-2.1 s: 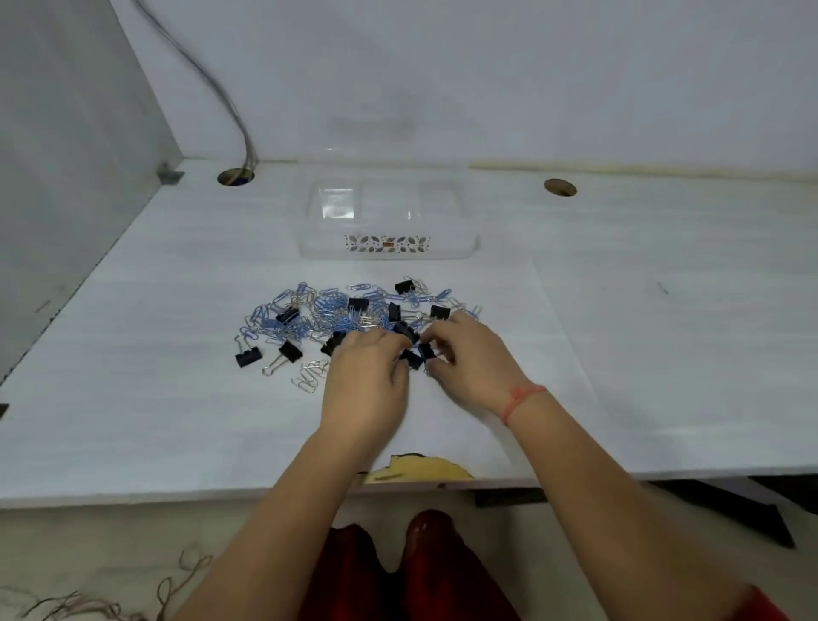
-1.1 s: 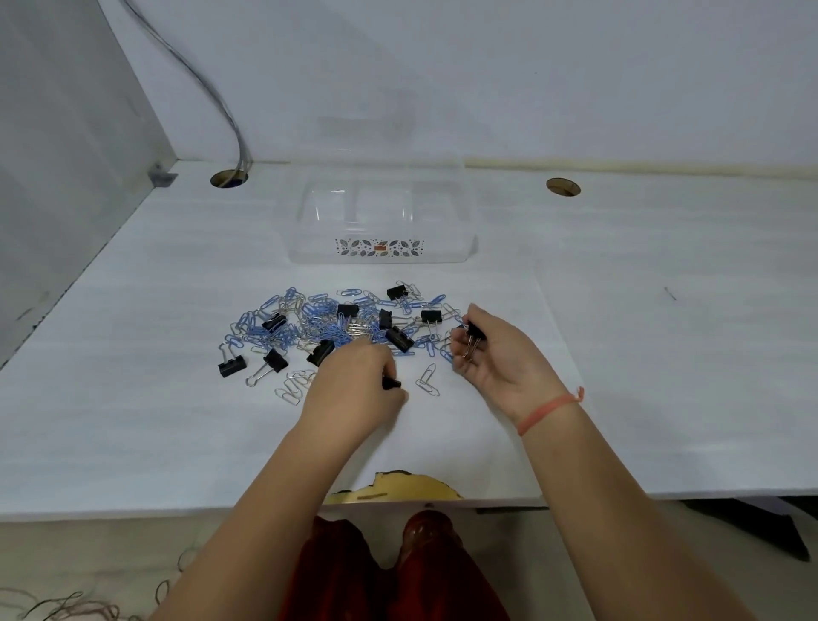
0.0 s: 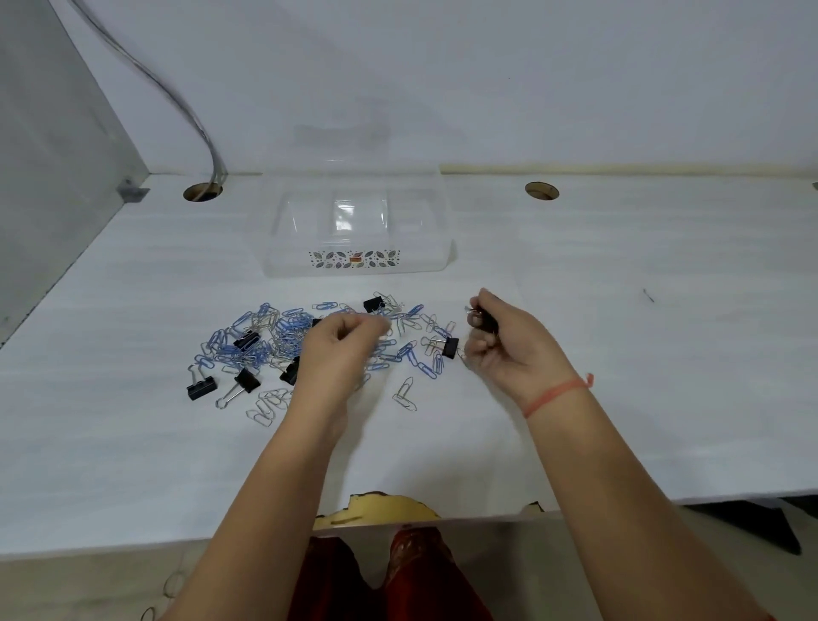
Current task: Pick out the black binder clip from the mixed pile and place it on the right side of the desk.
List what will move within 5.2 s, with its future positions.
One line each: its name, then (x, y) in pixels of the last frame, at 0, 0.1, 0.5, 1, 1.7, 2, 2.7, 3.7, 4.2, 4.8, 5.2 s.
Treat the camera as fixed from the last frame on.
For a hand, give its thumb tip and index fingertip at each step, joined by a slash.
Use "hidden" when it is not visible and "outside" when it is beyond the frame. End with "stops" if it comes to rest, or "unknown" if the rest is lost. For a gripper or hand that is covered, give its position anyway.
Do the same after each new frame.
black binder clip: (486, 320) (500, 329) hidden hidden (458, 330) (483, 354) (546, 412) stops
black binder clip: hidden hidden (370, 365) (386, 376) (413, 394) (425, 402) hidden (479, 410) stops
black binder clip: (368, 342) (367, 341) (369, 349) hidden hidden hidden hidden (505, 423) stops
black binder clip: hidden hidden hidden (364, 330) (349, 307) (398, 333) (527, 401) stops
black binder clip: (450, 347) (450, 347) (452, 346) (443, 320) (453, 314) (497, 364) (533, 382) stops
black binder clip: (247, 380) (247, 380) (247, 380) (247, 380) (247, 380) (247, 380) (247, 380) (261, 379) (264, 374) (222, 396) (235, 392)
black binder clip: (291, 371) (291, 371) (291, 371) (291, 371) (291, 371) (291, 371) (291, 371) (292, 368) (292, 370) (290, 366) (310, 317)
left hand: (384, 323)/(381, 330) (374, 319)/(383, 332) (380, 327)/(378, 336) (343, 315)/(358, 313) (372, 308)/(362, 302) (448, 349)/(454, 353) (502, 368)/(508, 358) (247, 384)/(257, 366) (260, 380)/(253, 372) (183, 406)/(194, 392) (226, 396)/(230, 378)
right hand: (472, 295)/(472, 305) (486, 291)/(492, 315) (438, 361)/(447, 337) (451, 313)/(437, 324) (442, 291)/(449, 315) (478, 337)/(501, 374) (580, 378)/(553, 365) (290, 365)/(286, 359) (300, 361)/(286, 358) (289, 367)/(301, 364) (317, 307)/(306, 315)

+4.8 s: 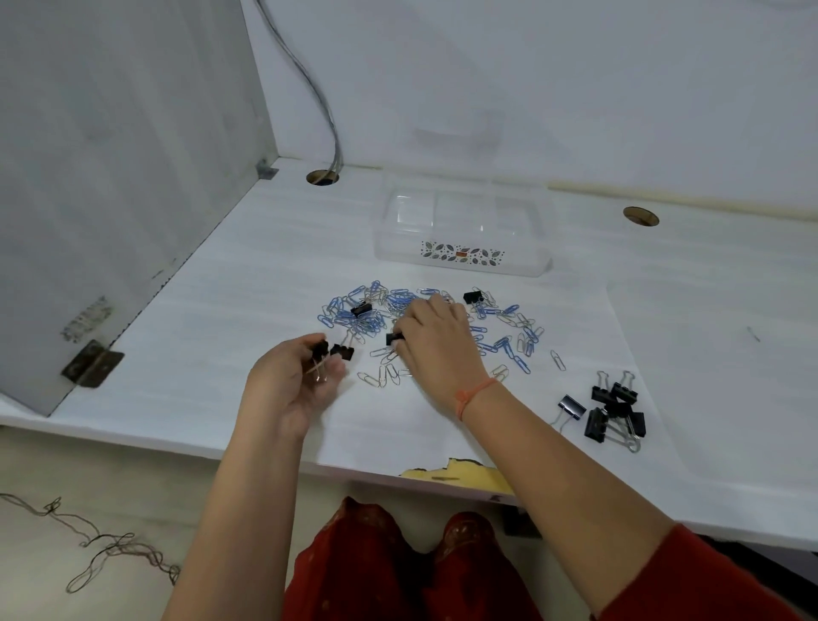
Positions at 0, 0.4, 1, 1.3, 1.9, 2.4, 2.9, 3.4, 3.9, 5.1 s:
black binder clip: (341, 351) (345, 352) (312, 308) (300, 300) (343, 317) hidden hidden hidden hidden hidden
black binder clip: (394, 338) (422, 297) (405, 291) (419, 296) (452, 308) (506, 314) hidden hidden hidden hidden
black binder clip: (362, 309) (362, 309) (362, 309) (365, 299) (434, 297) hidden hidden hidden hidden hidden
black binder clip: (430, 305) (430, 305) (430, 305) (430, 305) (427, 302) (425, 300) (426, 272) hidden hidden hidden
black binder clip: (473, 297) (473, 297) (473, 297) (473, 297) (473, 297) (473, 297) (473, 297) (471, 304) hidden (260, 349)
left hand: (314, 352)/(327, 341) (342, 352)/(345, 338) (309, 308)/(316, 315) (299, 294)/(301, 299) (351, 297)/(354, 301) (431, 296)/(431, 289) (442, 275)/(440, 266) (426, 286)/(422, 283) (422, 288)/(424, 284) (224, 309)/(239, 319)
right hand: (397, 337)/(406, 338) (434, 288)/(420, 294) (382, 294)/(376, 296) (353, 305)/(365, 302) (431, 294)/(411, 290) (491, 287)/(491, 300) (500, 273)/(490, 302) (466, 294)/(472, 283) (473, 279)/(485, 288) (289, 350)/(292, 344)

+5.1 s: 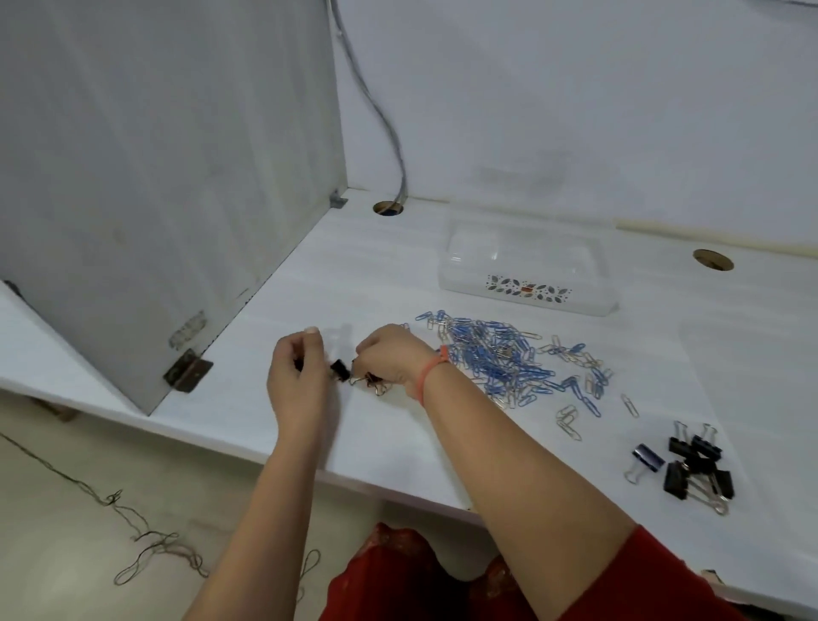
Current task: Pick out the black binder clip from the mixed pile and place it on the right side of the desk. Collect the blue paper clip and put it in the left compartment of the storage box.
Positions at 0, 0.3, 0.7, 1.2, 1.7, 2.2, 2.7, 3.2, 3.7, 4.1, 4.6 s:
black binder clip: hidden (371, 386) (367, 403) stops
black binder clip: (340, 370) (359, 362) (344, 376) stops
bunch of blue and silver paper clips: (495, 357) (495, 357) (495, 357) (495, 357) (495, 357) (495, 357) (495, 357) (496, 367) (487, 367) (484, 384) (486, 381)
left hand: (310, 330)/(321, 340) (310, 353)/(333, 343) (316, 359)/(330, 344) (397, 351)/(403, 344) (441, 367)/(446, 333) (451, 358)/(448, 337) (459, 360)/(470, 339) (461, 326)/(453, 316) (471, 326)/(477, 312) (462, 343)/(483, 332) (452, 375)/(465, 348)
right hand: (362, 372)/(368, 368) (387, 362)/(373, 367) (404, 356)/(382, 344) (466, 370)/(450, 369) (589, 377)/(573, 362) (589, 387)/(583, 378) (576, 371)/(561, 356) (555, 350)/(557, 331) (517, 331)/(512, 314) (519, 338)/(503, 322) (533, 363)/(515, 337)

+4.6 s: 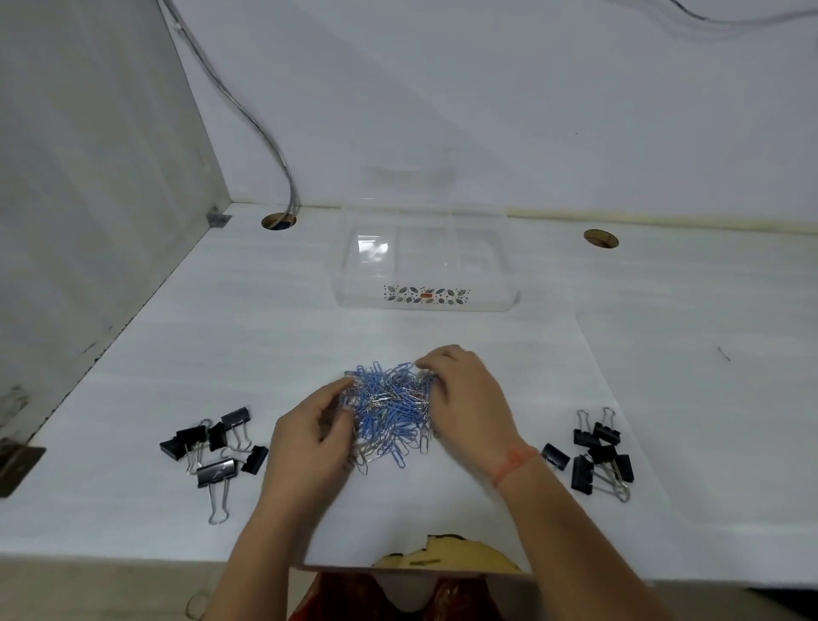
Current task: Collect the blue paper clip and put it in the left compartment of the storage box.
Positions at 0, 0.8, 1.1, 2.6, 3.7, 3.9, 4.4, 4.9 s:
bunch of blue and silver paper clips: (389, 407) (396, 382) (407, 377) (423, 256) stops
small bunch of blue and silver paper clips: hidden hidden hidden (399, 398) (399, 398) (398, 399) (392, 406) (393, 419)
left hand: (349, 409)/(360, 376) (384, 408)/(391, 375) (390, 406)/(395, 381) (409, 223)/(415, 226) (371, 424)/(367, 398) (369, 408)/(371, 387) (340, 371)/(358, 348) (338, 431)/(341, 382)
right hand: (435, 379)/(416, 353) (410, 392)/(402, 376) (425, 393)/(412, 377) (434, 237)/(431, 239) (441, 422)/(435, 399) (437, 394)/(425, 376) (423, 358)/(407, 343) (419, 381)/(397, 368)

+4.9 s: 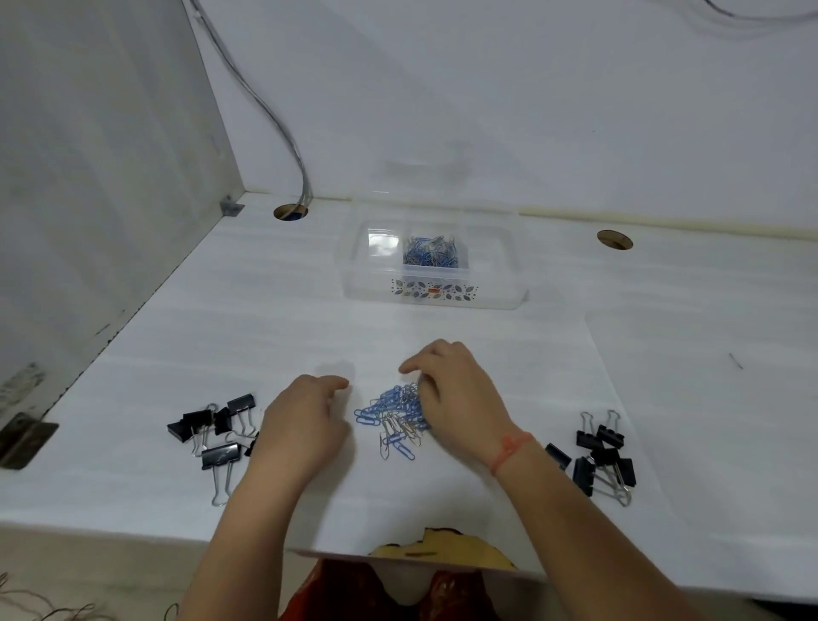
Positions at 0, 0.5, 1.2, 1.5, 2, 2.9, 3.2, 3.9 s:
small bunch of blue and silver paper clips: (396, 412) (406, 404) (397, 399) (418, 390) (465, 376) (473, 390) (475, 390) (472, 356)
left hand: (340, 421)/(345, 373) (392, 434)/(400, 397) (370, 426)/(387, 392) (400, 445)/(395, 401) (429, 439)/(419, 377) (447, 412)/(456, 404) (443, 417)/(449, 411) (433, 392)/(433, 391)
right hand: (423, 376)/(401, 362) (407, 462)/(414, 382) (420, 397)/(416, 401) (439, 402)/(427, 393) (476, 405)/(476, 410) (489, 422)/(485, 415) (487, 421)/(485, 414) (471, 391)/(470, 376)

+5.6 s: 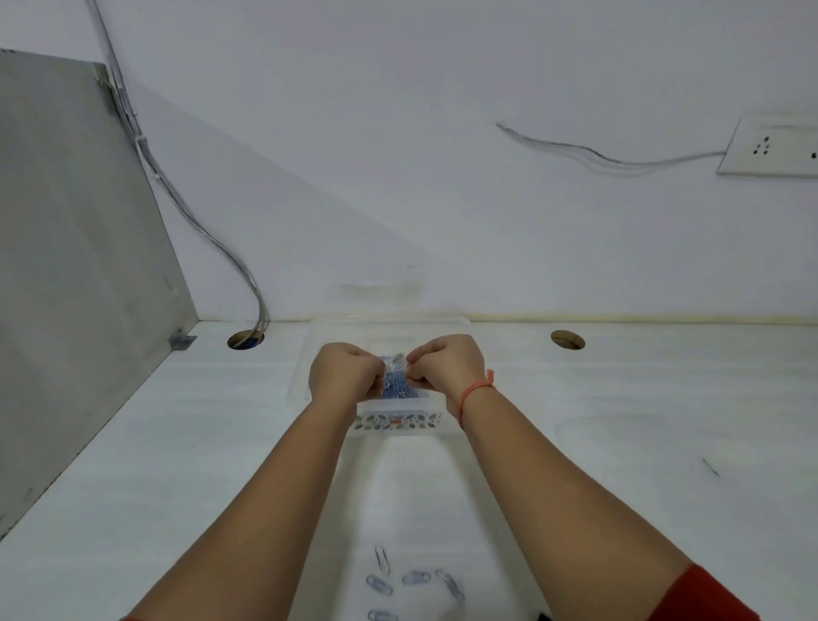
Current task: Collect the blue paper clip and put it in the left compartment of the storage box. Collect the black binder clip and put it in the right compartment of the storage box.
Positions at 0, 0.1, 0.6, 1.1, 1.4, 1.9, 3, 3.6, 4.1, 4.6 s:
few blue and silver paper clips: (409, 583) (409, 583) (402, 572) (395, 564) (395, 565) (381, 560) hidden (398, 363) hidden hidden
left hand: (378, 375)/(382, 376) (375, 394)/(382, 395) (371, 585)/(390, 561) (360, 577)/(391, 570) (359, 593)/(379, 580) (319, 599)/(351, 586) (366, 395)/(371, 384) (369, 348)/(376, 342) (421, 442)/(429, 440) outside/(548, 588)
right hand: (416, 380)/(403, 364) (425, 406)/(417, 388) (414, 612)/(412, 585) (388, 610)/(401, 570) (387, 601)/(399, 571) (393, 572)/(405, 591) (422, 404)/(422, 404) (402, 365)/(403, 364) (460, 445)/(464, 433) outside

